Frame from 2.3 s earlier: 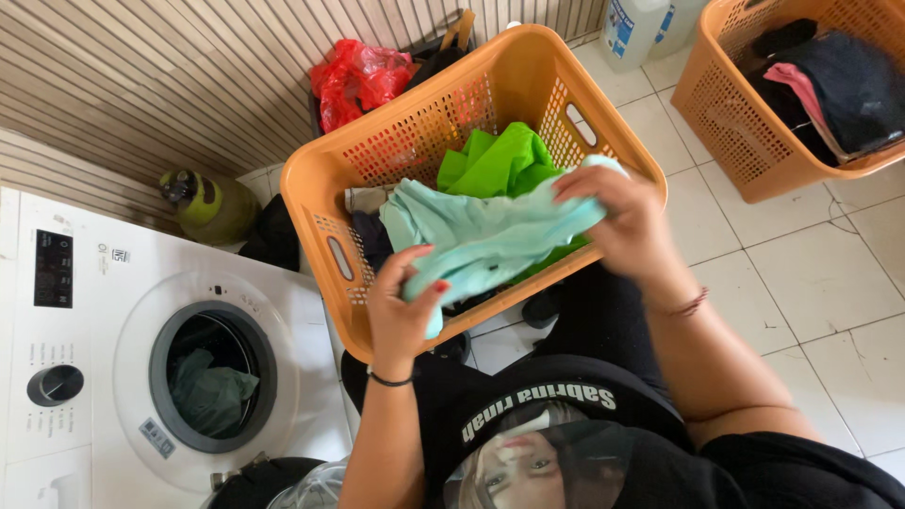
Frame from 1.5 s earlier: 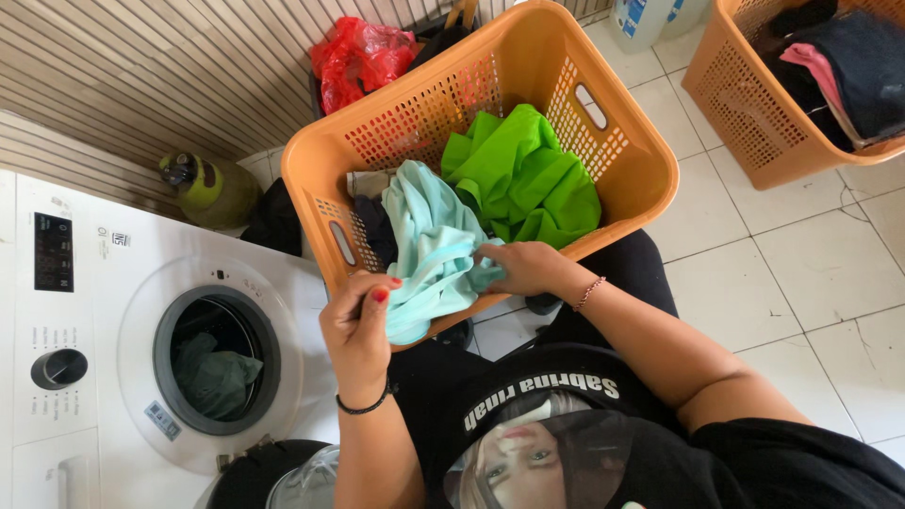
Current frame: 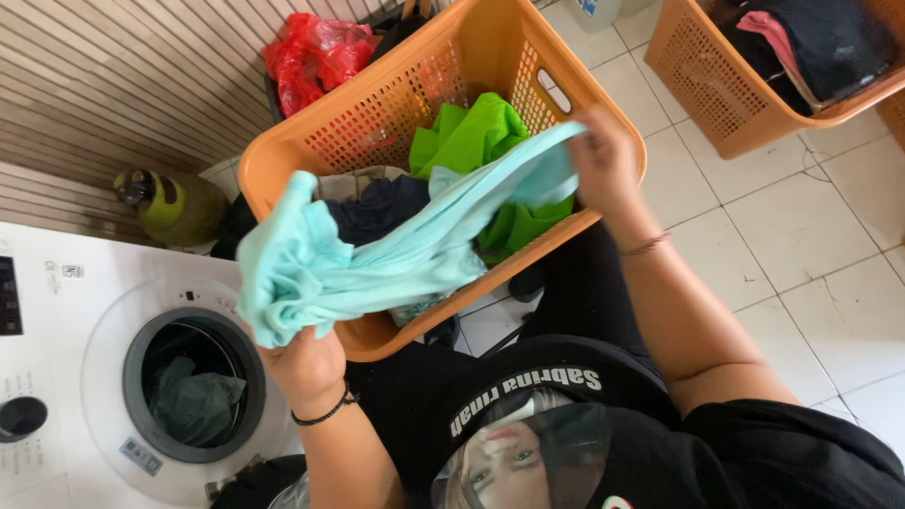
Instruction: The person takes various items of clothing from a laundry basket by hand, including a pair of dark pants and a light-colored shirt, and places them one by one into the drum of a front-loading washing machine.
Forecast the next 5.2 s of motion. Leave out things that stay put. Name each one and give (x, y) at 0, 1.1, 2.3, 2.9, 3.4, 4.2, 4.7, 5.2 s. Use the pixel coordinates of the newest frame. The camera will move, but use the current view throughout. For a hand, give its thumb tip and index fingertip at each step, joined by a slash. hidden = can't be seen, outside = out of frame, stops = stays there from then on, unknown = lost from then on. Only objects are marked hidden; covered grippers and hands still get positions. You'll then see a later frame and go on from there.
mint green shirt: (396, 254) (487, 232) (432, 267) (462, 259) (481, 269) (480, 266) (588, 312) (447, 292)
left hand: (313, 315)/(268, 282) (522, 284)/(522, 265) (343, 346)/(332, 331) (284, 351)/(284, 335) (316, 337)/(309, 319) (473, 331)/(467, 293) (506, 282)/(507, 251) (505, 307)/(467, 232)
right hand: (569, 140)/(564, 130) (571, 252)/(573, 245) (553, 167)/(536, 150) (645, 177)/(622, 155) (622, 210)/(600, 200) (515, 322)/(490, 297) (622, 315)/(587, 284) (566, 306)/(553, 225)

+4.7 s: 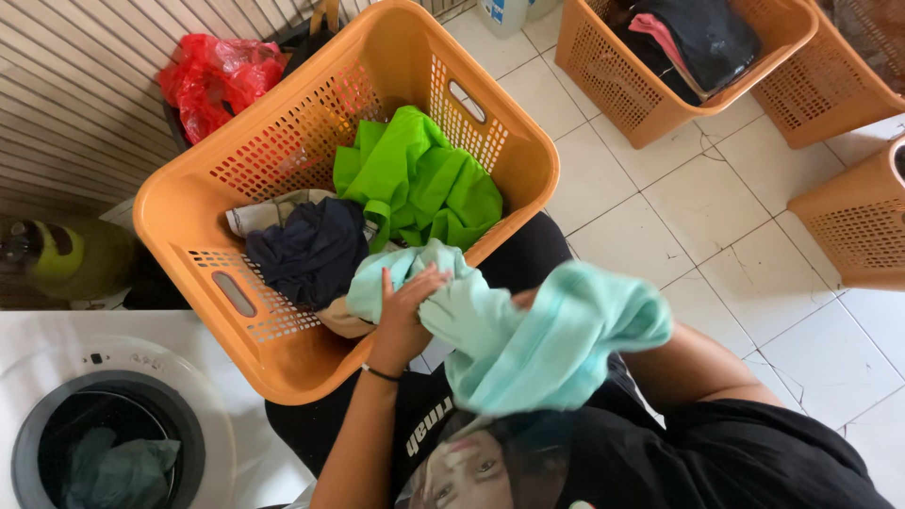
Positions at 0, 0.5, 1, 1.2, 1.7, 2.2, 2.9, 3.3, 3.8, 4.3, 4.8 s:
mint green shirt: (516, 332) (369, 331) (372, 343) (270, 329) (246, 410) (111, 439) stops
slate blue garment: (314, 249) (314, 249) (314, 249) (314, 249) (314, 249) (314, 249) (314, 249) (314, 249) (330, 243) (361, 284) (341, 302)
left hand: (445, 305)/(442, 274) (435, 336)/(389, 264) (403, 377)/(342, 296) (311, 365)/(248, 329) (257, 410)/(249, 414) (156, 402)/(164, 393) (342, 335)/(310, 310) (348, 333)/(326, 311) (352, 326)/(302, 297) (310, 334)/(308, 300) (287, 308)/(284, 282)
right hand: (548, 331)/(515, 303) (502, 324)/(481, 245) (423, 296)/(398, 238) (381, 309)/(353, 256) (398, 352)/(371, 323) (405, 349)/(389, 325) (397, 294)/(391, 275) (371, 270)/(371, 253) (363, 237)/(344, 251) (405, 323)/(373, 265) (425, 314)/(405, 282)

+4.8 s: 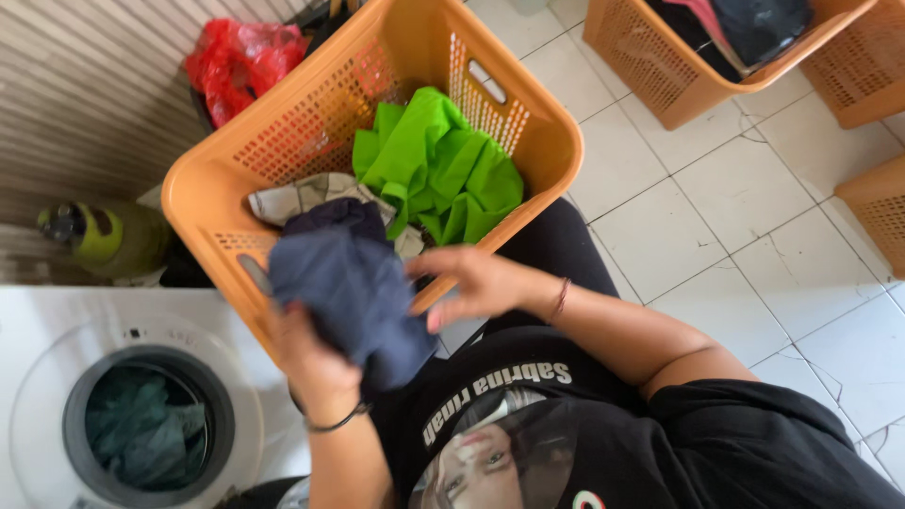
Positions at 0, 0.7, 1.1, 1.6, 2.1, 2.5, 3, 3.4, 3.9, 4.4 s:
slate blue garment: (351, 300) (449, 253) (436, 271) (419, 282) (402, 260) (439, 254) (347, 274) (431, 245) (464, 281) (419, 256)
left hand: (296, 308)/(294, 281) (419, 294)/(411, 278) (374, 296)/(369, 292) (350, 292)/(338, 284) (312, 308)/(292, 298) (433, 299)/(409, 267) (273, 327)/(251, 312) (317, 289)/(276, 274) (438, 294)/(437, 282) (305, 304)/(307, 293)
right hand: (433, 315)/(413, 282) (460, 237)/(459, 257) (460, 236)/(486, 250) (443, 261)/(441, 233) (463, 222)/(436, 203) (432, 265)/(422, 255) (479, 193)/(477, 191) (518, 177)/(511, 186) (441, 271)/(443, 265) (492, 227)/(494, 220)

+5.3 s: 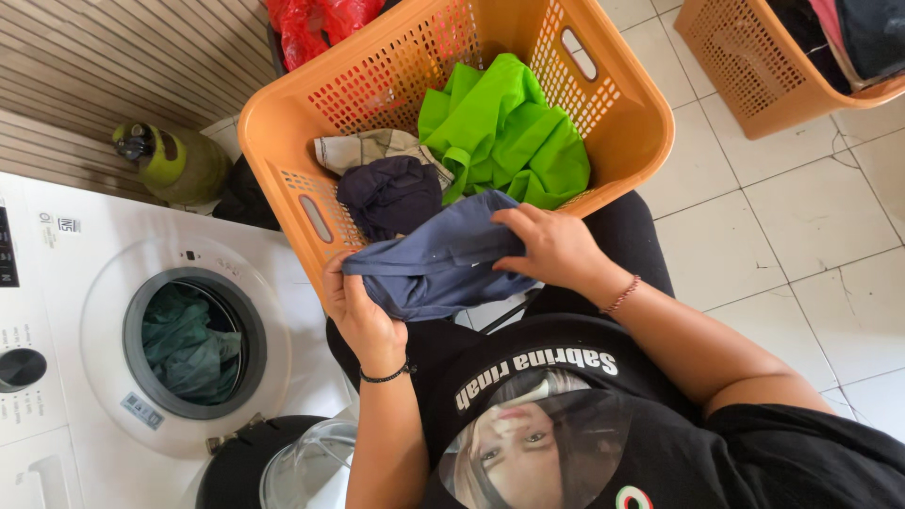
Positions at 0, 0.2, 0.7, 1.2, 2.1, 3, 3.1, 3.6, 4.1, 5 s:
slate blue garment: (438, 262) (444, 259) (562, 192) (563, 222) (480, 233) (525, 240) (485, 231) (390, 255) (287, 303) hidden
left hand: (350, 262)/(355, 256) (355, 264)/(358, 257) (420, 269)/(413, 256) (486, 247)/(475, 208) (344, 242)/(338, 236) (456, 261)/(446, 239) (418, 266)/(398, 243) (347, 329)/(294, 279) (305, 305)/(306, 298) (280, 274)/(269, 269)
right hand: (500, 263)/(504, 228) (510, 236)/(513, 221) (676, 111)/(676, 105) (646, 185)/(641, 181) (615, 163)/(606, 157) (560, 215)/(556, 176) (541, 208)/(541, 166) (459, 271)/(451, 244) (394, 328)/(365, 300) (411, 330)/(395, 307)

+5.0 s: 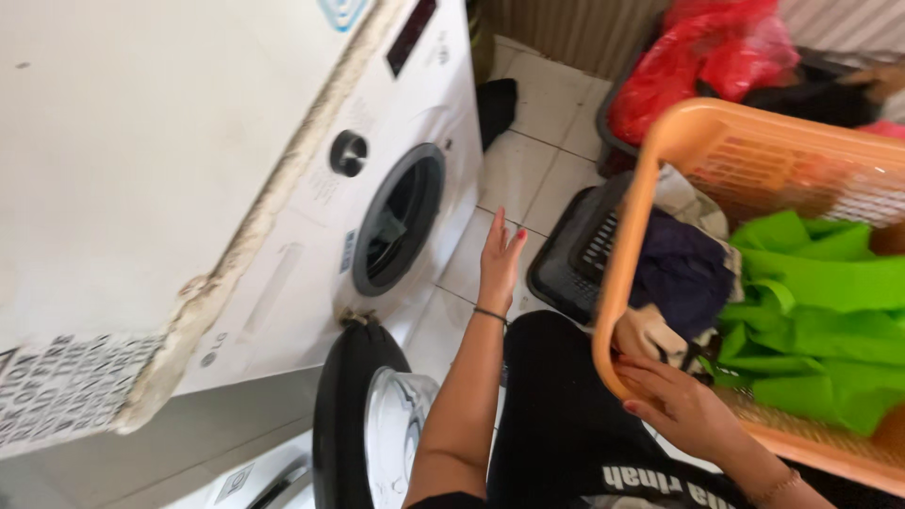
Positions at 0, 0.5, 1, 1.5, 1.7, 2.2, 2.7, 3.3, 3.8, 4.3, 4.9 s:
dark navy underwear with teal patch: (683, 271) (683, 271) (683, 271) (698, 262) (801, 308) (802, 361) (869, 372) (778, 395) (808, 387) (827, 380) (816, 342)
left hand: (523, 231)/(499, 209) (685, 329)/(675, 269) (667, 321)/(670, 288) (669, 318)/(670, 282) (730, 370)/(727, 297) (734, 324)/(738, 321) (699, 287)/(711, 285) (726, 315)/(749, 314) (680, 340)/(688, 282) (726, 382)/(710, 355) (652, 267)/(661, 256)
right hand: (628, 406)/(617, 364) (710, 436)/(709, 394) (674, 321)/(666, 305) (741, 288)/(709, 281) (854, 340)/(791, 306) (829, 412)/(877, 357) outside (825, 392)/(846, 372) outside outside outside

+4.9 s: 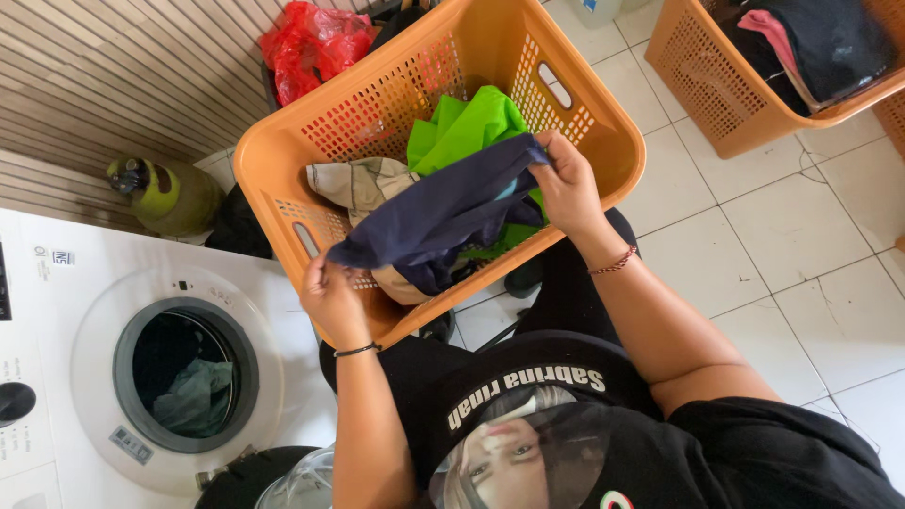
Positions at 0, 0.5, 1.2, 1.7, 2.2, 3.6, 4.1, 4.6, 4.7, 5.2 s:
dark navy underwear with teal patch: (441, 215) (436, 224) (420, 228) (457, 257) (517, 229) (377, 257) (262, 340) (267, 368) (220, 364) hidden
left hand: (333, 258)/(333, 247) (297, 255)/(294, 252) (268, 276)/(260, 273) (436, 285)/(419, 241) (447, 275)/(432, 243) (376, 307)/(351, 270) (294, 348)/(277, 346) (284, 370)/(281, 372) (252, 369)/(254, 385) (361, 304)/(334, 278)
right hand: (529, 161)/(522, 152) (532, 161)/(532, 149) (546, 162)/(535, 140) (478, 255)/(460, 253) (601, 199)/(571, 200) (454, 284)/(440, 246) (484, 300)/(463, 271) (488, 300)/(480, 284) (491, 300)/(484, 287) (514, 319)/(498, 291)

